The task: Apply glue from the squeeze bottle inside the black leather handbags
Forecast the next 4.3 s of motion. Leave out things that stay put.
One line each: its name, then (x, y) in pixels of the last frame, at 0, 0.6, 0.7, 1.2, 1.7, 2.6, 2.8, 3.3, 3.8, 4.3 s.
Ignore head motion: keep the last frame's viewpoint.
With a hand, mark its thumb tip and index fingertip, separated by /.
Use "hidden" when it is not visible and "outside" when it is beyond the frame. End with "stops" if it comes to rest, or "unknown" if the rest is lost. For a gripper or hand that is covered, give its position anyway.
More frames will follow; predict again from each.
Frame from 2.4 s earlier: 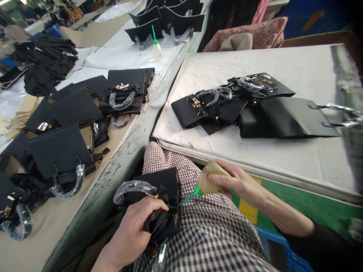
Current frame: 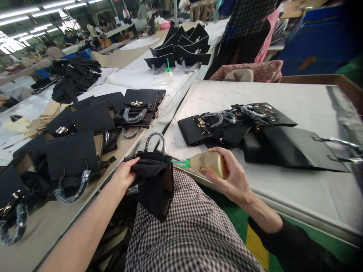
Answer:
glue squeeze bottle with green nozzle: (206, 164) (208, 173) (209, 174) (208, 180) (210, 171) (203, 194) (202, 199) (200, 205) (196, 214) (198, 217)
right hand: (202, 168)/(210, 152) (204, 176)/(211, 160) (205, 177)/(212, 162) (203, 182)/(209, 168) (206, 174)/(215, 160) (198, 197)/(203, 183) (197, 201)/(201, 189) (197, 207)/(201, 194) (192, 216)/(195, 202) (195, 219)/(198, 203)

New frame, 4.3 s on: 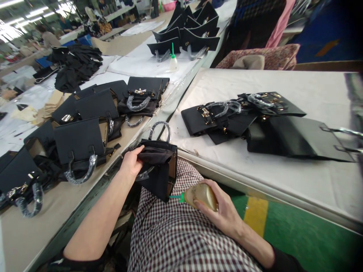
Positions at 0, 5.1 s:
black leather handbag: (157, 168) (128, 106)
left hand: (144, 146)/(142, 143) (97, 110)/(104, 106)

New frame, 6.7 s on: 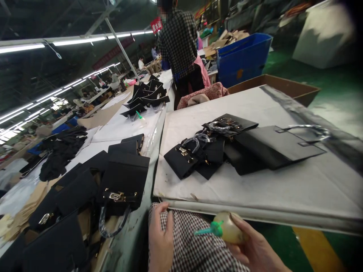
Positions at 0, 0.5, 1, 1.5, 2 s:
glue squeeze bottle with green nozzle: (228, 228) (229, 230) (230, 232) (238, 227) (241, 232)
black leather handbag: (124, 184) (156, 183) (160, 185) (184, 191) (186, 183)
left hand: (167, 211)/(163, 205) (173, 216)/(167, 212) (156, 206)/(144, 200) (188, 222)/(167, 203) (187, 216)/(174, 207)

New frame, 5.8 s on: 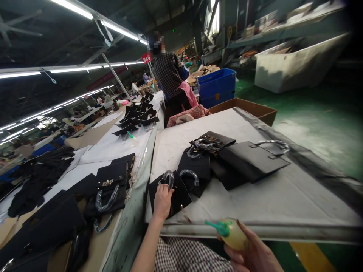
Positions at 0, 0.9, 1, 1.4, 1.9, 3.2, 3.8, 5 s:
glue squeeze bottle with green nozzle: hidden outside outside outside outside (172, 226) outside outside
black leather handbag: (170, 194) outside outside outside outside outside outside outside
left hand: (172, 190)/(172, 189) outside outside outside unknown

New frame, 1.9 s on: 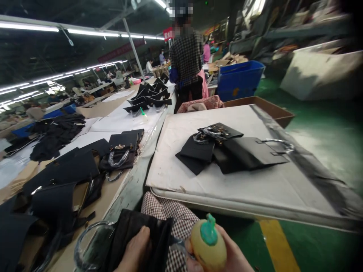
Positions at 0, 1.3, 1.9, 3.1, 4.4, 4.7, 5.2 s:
glue squeeze bottle with green nozzle: (208, 243) (177, 180) (175, 221) (186, 201) (161, 231) (157, 235) (181, 221)
black leather handbag: (142, 242) (139, 263) (145, 269) (149, 271) outside outside outside
right hand: (209, 221)/(190, 249) (177, 171)/(164, 184) (176, 201)/(166, 213) (186, 187)/(175, 202) (156, 244)/(158, 206) (152, 245)/(156, 210) (175, 225)/(176, 202)

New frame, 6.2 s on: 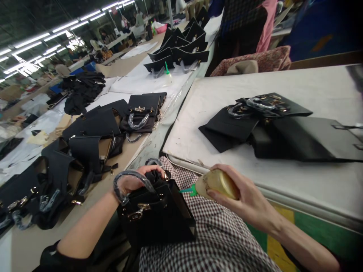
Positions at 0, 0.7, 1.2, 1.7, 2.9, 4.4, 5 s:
glue squeeze bottle with green nozzle: (216, 185) (213, 182) (219, 198) (224, 187) (223, 192) (227, 212) (228, 212)
black leather handbag: (159, 213) (161, 213) (162, 215) (162, 211) (164, 229) (164, 236) (164, 232)
left hand: (159, 189)/(163, 179) (159, 186)/(165, 176) (159, 186)/(165, 176) (153, 196)/(155, 185) (156, 255)/(172, 253) (161, 269)/(181, 266) (163, 266)/(180, 263)
right hand: (209, 189)/(211, 172) (208, 185)/(209, 173) (212, 202)/(213, 192) (222, 182)/(222, 185) (219, 189)/(223, 190) (222, 207)/(223, 208) (223, 205)/(225, 207)

